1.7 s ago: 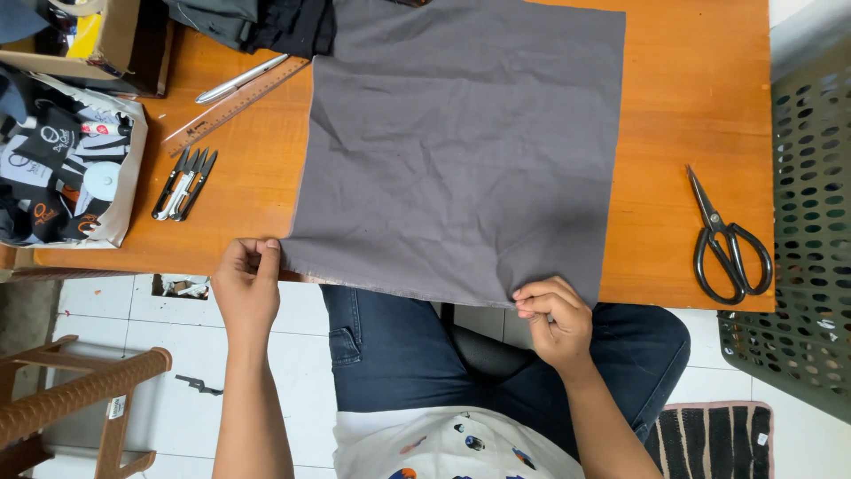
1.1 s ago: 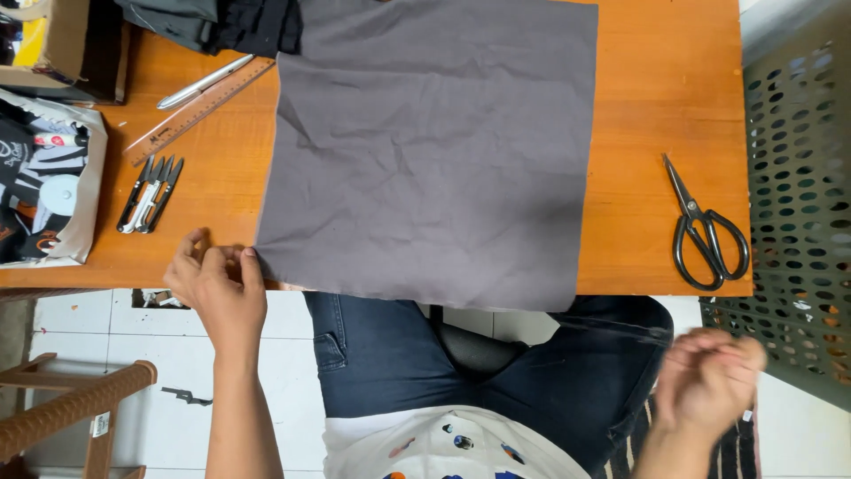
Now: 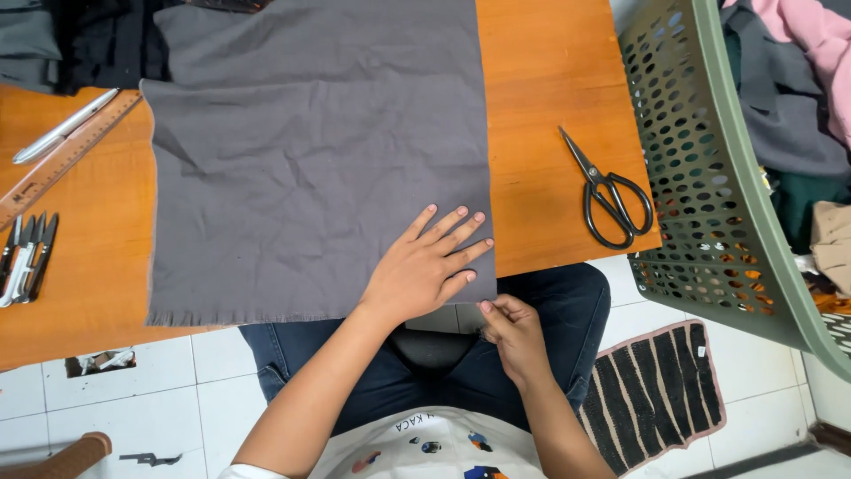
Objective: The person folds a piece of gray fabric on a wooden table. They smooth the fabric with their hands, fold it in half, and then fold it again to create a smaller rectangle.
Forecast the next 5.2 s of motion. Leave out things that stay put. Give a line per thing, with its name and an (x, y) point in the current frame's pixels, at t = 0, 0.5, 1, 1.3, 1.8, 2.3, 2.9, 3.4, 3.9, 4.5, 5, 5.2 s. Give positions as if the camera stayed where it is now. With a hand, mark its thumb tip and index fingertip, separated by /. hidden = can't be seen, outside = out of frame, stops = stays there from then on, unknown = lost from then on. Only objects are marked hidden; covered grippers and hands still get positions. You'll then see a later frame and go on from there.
left hand: (476, 275)/(491, 241) (476, 268)/(491, 236) (240, 256)/(193, 219) (245, 252)/(199, 204) (236, 248)/(191, 198) (348, 264)/(344, 217) (466, 270)/(473, 209) (473, 274)/(477, 213) (472, 271)/(476, 214) (247, 249)/(191, 219) (237, 246)/(182, 204) (233, 244)/(181, 203)
right hand: (481, 305)/(479, 308) (484, 350)/(481, 348) (500, 303)/(489, 315) (549, 313)/(546, 317) (711, 352)/(719, 356) (576, 315)/(566, 313) (499, 295)/(468, 294) (487, 295)/(478, 291) (490, 338)/(487, 340) (486, 296)/(476, 304) (546, 309)/(543, 316) (627, 327)/(628, 331)

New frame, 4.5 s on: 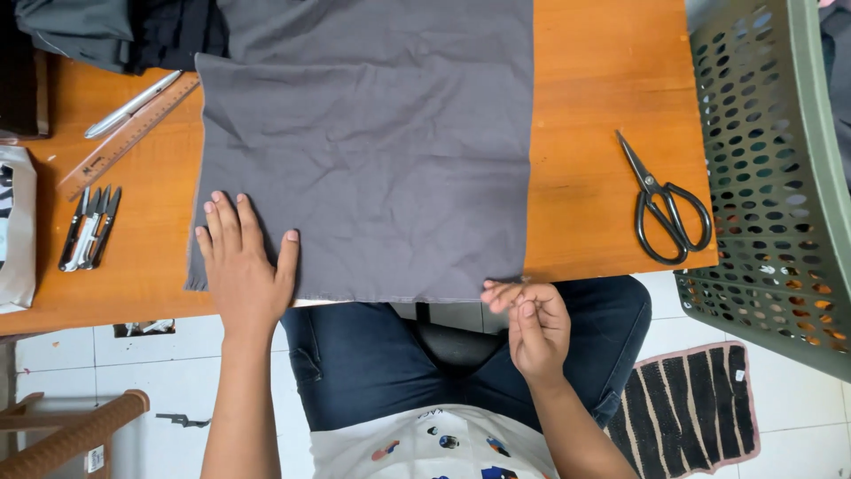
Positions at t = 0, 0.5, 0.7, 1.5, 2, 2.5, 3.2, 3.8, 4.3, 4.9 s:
gray fabric piece: (366, 140) (363, 149) (360, 151) (349, 159) (357, 163) (355, 183) (343, 215) (348, 198) (335, 201) (347, 190)
left hand: (291, 233)/(242, 199) (283, 229)/(235, 185) (279, 227)/(234, 183) (332, 260)/(330, 249) (451, 356)/(442, 338) (448, 346)/(449, 353) (469, 343)/(458, 327) (477, 307)/(480, 246) (519, 244)/(533, 199) (530, 228)/(530, 164)
right hand: (526, 301)/(515, 308) (586, 319)/(582, 326) (671, 345)/(671, 350) (759, 363)/(766, 355) (460, 325)/(475, 348) (483, 352)/(478, 354) (566, 359)/(564, 367) (662, 366)/(661, 374) (512, 276)/(521, 269) (531, 276)/(536, 279)

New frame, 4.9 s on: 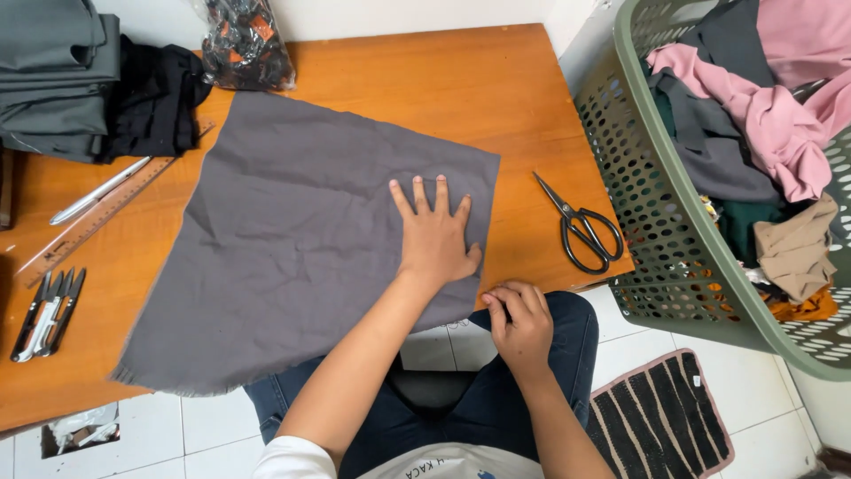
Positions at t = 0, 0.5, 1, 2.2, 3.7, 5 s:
left hand: (476, 252)/(467, 201) (490, 223)/(498, 188) (493, 217)/(497, 182) (491, 215)/(494, 185) (491, 210)/(488, 178) (484, 215)/(490, 177)
right hand: (484, 292)/(488, 295) (490, 276)/(480, 291) (470, 329)/(474, 343) (511, 256)/(508, 259) (532, 249)/(526, 255) (498, 269)/(511, 247)

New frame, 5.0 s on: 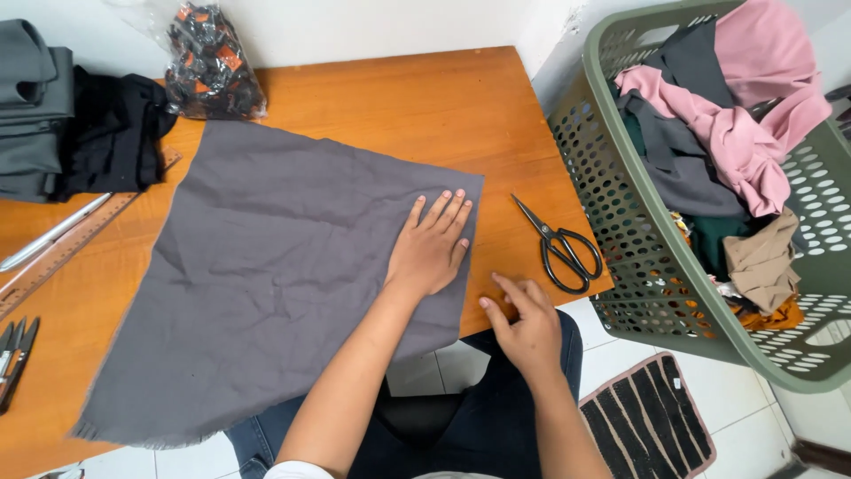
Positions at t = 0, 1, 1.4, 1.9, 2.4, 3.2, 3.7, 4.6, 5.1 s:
gray fabric piece: (286, 273) (285, 271) (287, 271) (285, 272) (287, 273) (286, 273) (292, 269) (289, 274) (329, 260)
left hand: (464, 242)/(469, 204) (468, 240)/(470, 207) (468, 238)/(472, 198) (470, 237)/(471, 198) (468, 236)/(467, 199) (463, 240)/(472, 206) (467, 239)/(477, 189) (461, 213)/(472, 165) (474, 207)/(468, 159)
right hand: (481, 297)/(493, 275) (598, 306)/(588, 312) (455, 311)/(475, 291) (499, 291)/(499, 295) (473, 291)/(475, 294) (552, 273)/(551, 284) (532, 236)/(524, 244) (511, 345)/(505, 355) (633, 405)/(637, 403)

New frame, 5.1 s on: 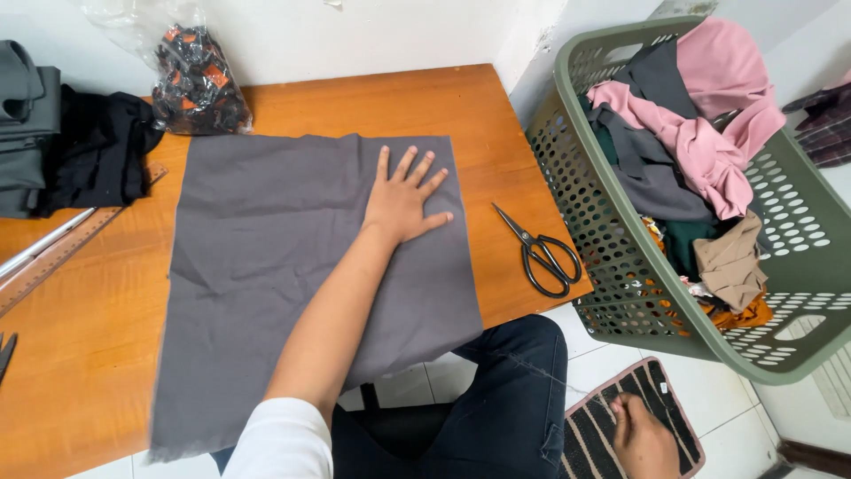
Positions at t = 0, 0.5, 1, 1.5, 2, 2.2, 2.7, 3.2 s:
gray fabric piece: (312, 273) (321, 265) (301, 238) (304, 246) stops
left hand: (454, 217)/(447, 171) (429, 296)/(407, 239) (389, 261)/(373, 202) (449, 370)/(443, 305) (420, 353)/(442, 307) (419, 350)/(439, 305) (435, 353)/(440, 305) (436, 355)/(440, 310)
right hand: (616, 408)/(619, 406) (677, 415)/(678, 418) (624, 409)/(617, 402) (461, 365)/(473, 306) (466, 340)/(473, 295) (441, 345)/(443, 300) (445, 348)/(447, 304) (469, 311)/(459, 280)

